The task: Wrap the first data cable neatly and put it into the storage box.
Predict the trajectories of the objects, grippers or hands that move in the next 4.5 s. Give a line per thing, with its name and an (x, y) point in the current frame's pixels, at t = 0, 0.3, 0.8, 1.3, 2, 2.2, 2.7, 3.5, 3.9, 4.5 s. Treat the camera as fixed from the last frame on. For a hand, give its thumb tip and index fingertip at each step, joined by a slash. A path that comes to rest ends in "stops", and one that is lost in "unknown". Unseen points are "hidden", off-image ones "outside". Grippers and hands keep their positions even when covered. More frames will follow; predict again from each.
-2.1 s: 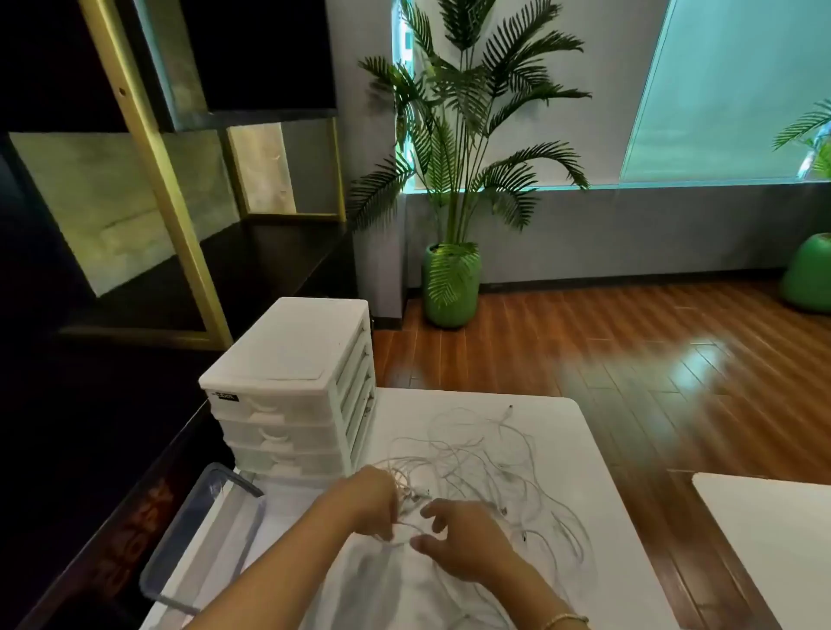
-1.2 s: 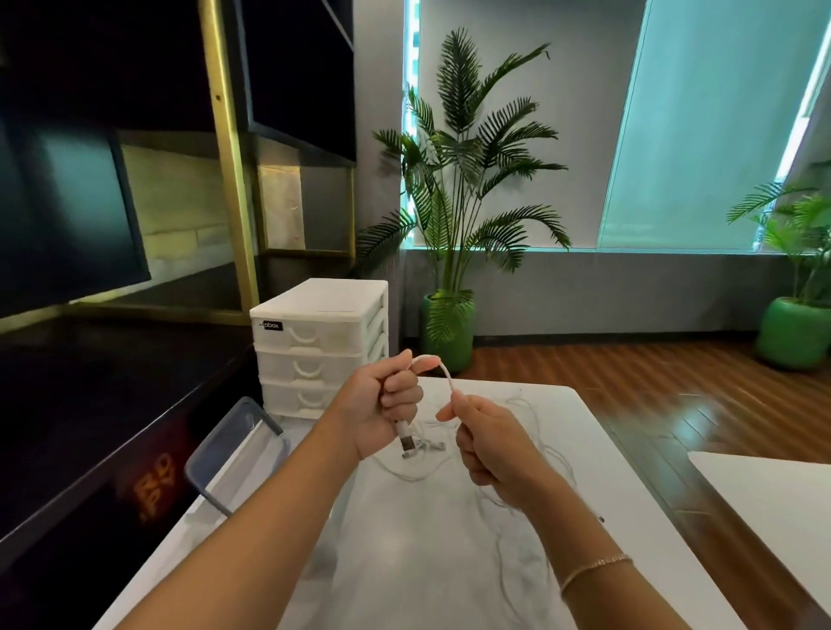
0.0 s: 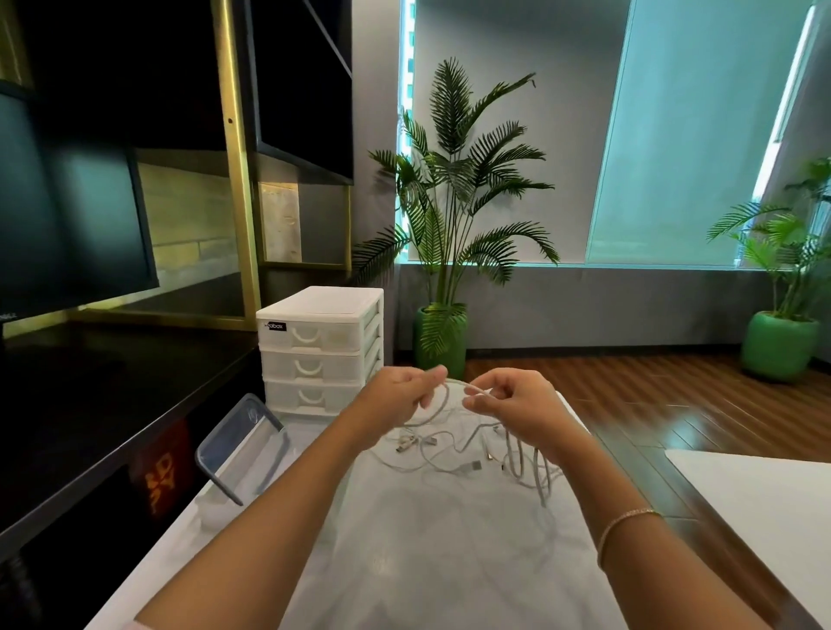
white USB data cable: (454, 394) (439, 371) (409, 351) (390, 319) (438, 288) (447, 285) (451, 310) (477, 368) (475, 386) (443, 396)
left hand: (445, 364)/(431, 408) (401, 319)/(391, 359) (338, 296)/(348, 326) (314, 259)/(327, 287) (362, 204)/(369, 240) (364, 217)/(370, 253) (385, 295)/(391, 324) (400, 341)/(407, 355) (432, 367)/(444, 380) (415, 366)/(422, 383)
right hand: (460, 397)/(461, 393) (470, 438)/(467, 427) (497, 375)/(491, 384) (485, 434)/(484, 414) (440, 385)/(459, 385) (448, 366)/(442, 378) (498, 298)/(488, 306) (555, 348)/(548, 343) (519, 364)/(520, 341) (453, 374)/(456, 396)

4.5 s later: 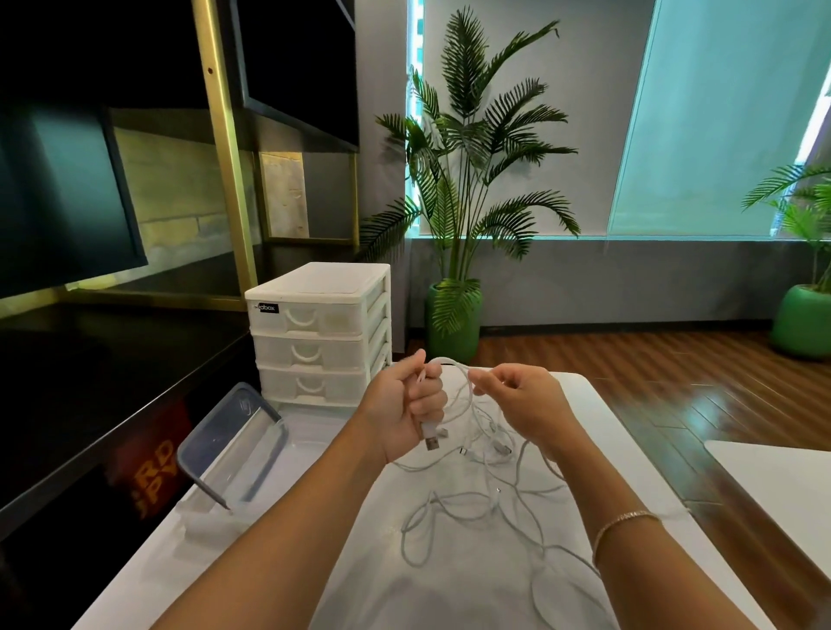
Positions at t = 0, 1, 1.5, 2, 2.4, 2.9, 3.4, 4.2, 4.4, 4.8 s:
white USB data cable: (457, 390) (451, 408) (496, 397) (465, 391) (446, 372) (432, 399) (477, 416) (482, 392) (483, 390) (474, 406)
left hand: (424, 354)/(432, 375) (444, 347)/(460, 354) (483, 382)/(487, 406) (440, 359)/(426, 395) (394, 328)/(419, 338) (414, 332)/(436, 343) (488, 374)/(487, 421) (447, 347)/(464, 376) (449, 349)/(474, 358) (446, 352)/(470, 350)
right hand: (469, 364)/(472, 388) (470, 404)/(457, 405) (503, 404)/(496, 379) (520, 386)/(511, 402) (510, 401)/(499, 409) (461, 440)/(455, 442) (476, 413)/(471, 413) (494, 366)/(483, 373) (504, 380)/(493, 387) (492, 418)/(487, 415)

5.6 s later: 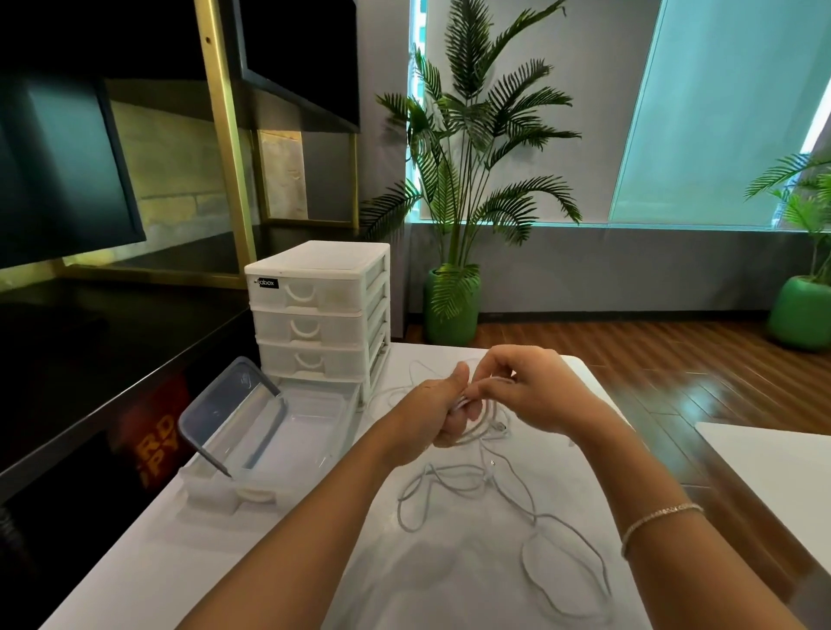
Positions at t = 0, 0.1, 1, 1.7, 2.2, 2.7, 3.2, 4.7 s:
white USB data cable: (475, 413) (469, 415) (482, 420) (474, 432) (447, 406) (452, 403) (457, 416) (458, 410)
left hand: (464, 360)/(467, 419) (458, 362)/(458, 414) (484, 394)/(480, 374) (457, 367)/(488, 391) (420, 347)/(445, 393) (457, 365)/(451, 380) (450, 362)/(445, 408) (449, 375)/(462, 393)
right hand: (464, 383)/(473, 386) (459, 377)/(471, 385) (484, 370)/(478, 395) (468, 387)/(467, 382) (444, 392)/(453, 403) (455, 379)/(463, 399) (485, 358)/(483, 378) (455, 400)/(469, 384)

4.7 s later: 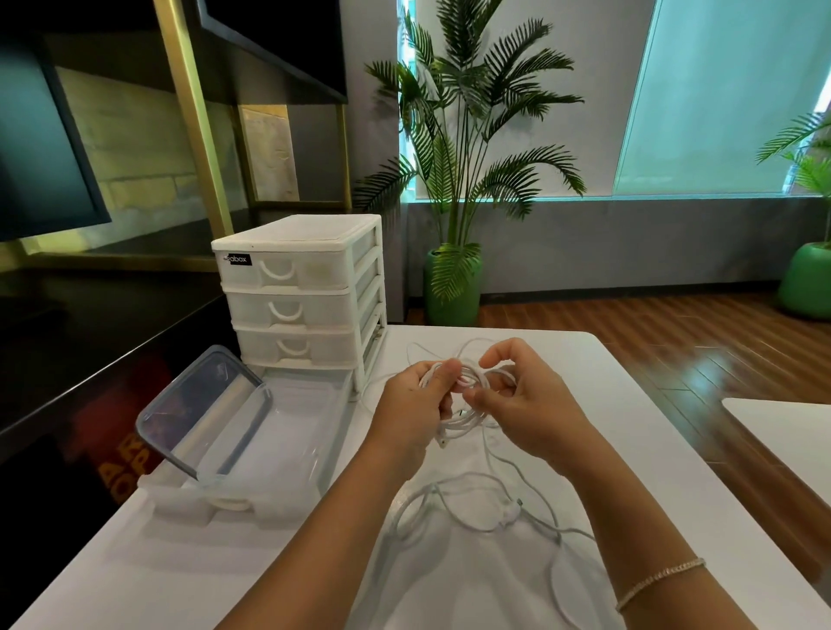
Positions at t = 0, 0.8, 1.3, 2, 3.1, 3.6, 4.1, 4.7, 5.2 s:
white USB data cable: (462, 396) (453, 388) (429, 383) (436, 383) (469, 394) (468, 413) (469, 411) (449, 388) (441, 382)
left hand: (451, 355)/(467, 376) (449, 343)/(461, 355) (417, 336)/(421, 344) (426, 339)/(421, 345) (441, 345)/(467, 357) (484, 405)/(500, 357) (487, 387)/(485, 381) (458, 365)/(458, 369) (447, 349)/(450, 347)
right hand: (459, 384)/(474, 365) (469, 355)/(481, 358) (506, 325)/(490, 369) (476, 345)/(468, 372) (499, 365)/(481, 381) (486, 390)/(476, 399) (484, 358)/(470, 386) (461, 382)/(468, 362) (455, 381)/(466, 367)

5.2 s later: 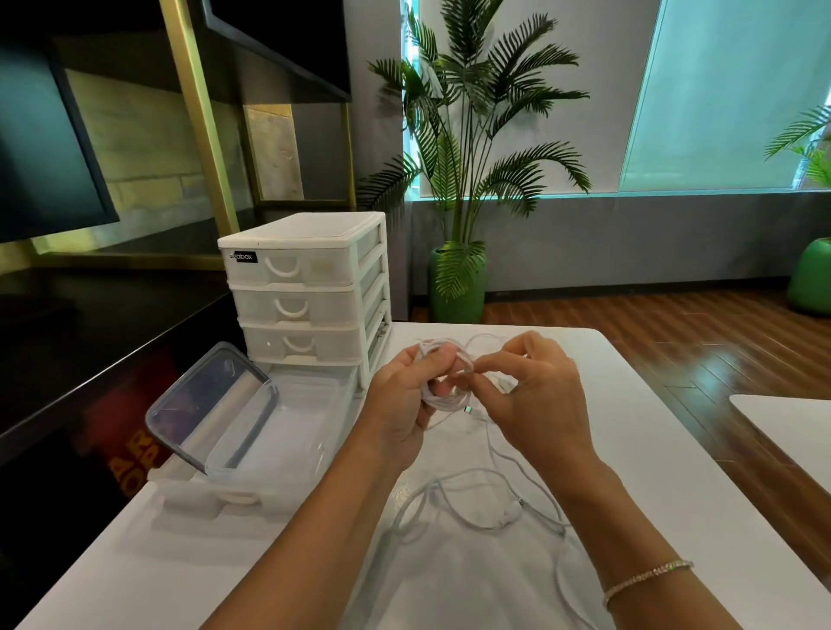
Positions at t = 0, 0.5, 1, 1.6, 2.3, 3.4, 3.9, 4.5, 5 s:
white USB data cable: (445, 377) (432, 374) (439, 377) (450, 384) (440, 373) (422, 364) (435, 360) (460, 365) (470, 364)
left hand: (452, 344)/(455, 343) (443, 335)/(436, 341) (418, 327)/(433, 346) (436, 331)/(443, 348) (419, 330)/(411, 336) (378, 324)/(402, 335) (399, 329)/(425, 342) (476, 378)/(457, 355) (463, 367)/(461, 353)
right hand: (460, 377)/(471, 362) (469, 366)/(461, 382) (470, 364)/(473, 371) (455, 362)/(451, 373) (437, 369)/(449, 372) (449, 384)/(448, 397) (440, 374)/(435, 381) (475, 376)/(470, 381) (479, 381)/(472, 382)

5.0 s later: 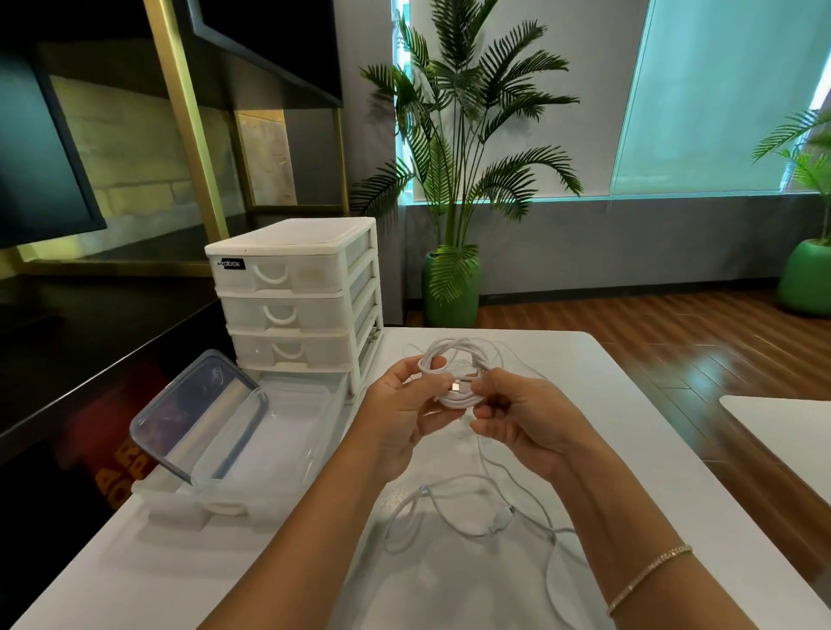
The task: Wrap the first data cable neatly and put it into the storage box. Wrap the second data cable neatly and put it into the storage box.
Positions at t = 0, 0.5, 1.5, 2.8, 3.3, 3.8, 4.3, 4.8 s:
white USB data cable: (457, 370) (450, 378) (459, 371) (267, 449) stops
thin white data cable: (491, 517) (491, 517) (491, 517) (491, 517) (491, 517) (491, 517) (527, 509) (504, 461)
left hand: (452, 373)/(449, 358) (466, 404)/(453, 382) (438, 356)/(450, 360) (247, 432)/(245, 424) (409, 396)/(397, 397) (492, 549)/(478, 501) (485, 467)/(467, 466) (437, 365)/(403, 367)
right hand: (467, 387)/(460, 387) (453, 381)/(455, 383) (454, 364)/(443, 369) (374, 379)/(370, 370) (441, 356)/(436, 347) (499, 483)/(498, 451) (519, 464)/(504, 455) (515, 424)/(515, 424)

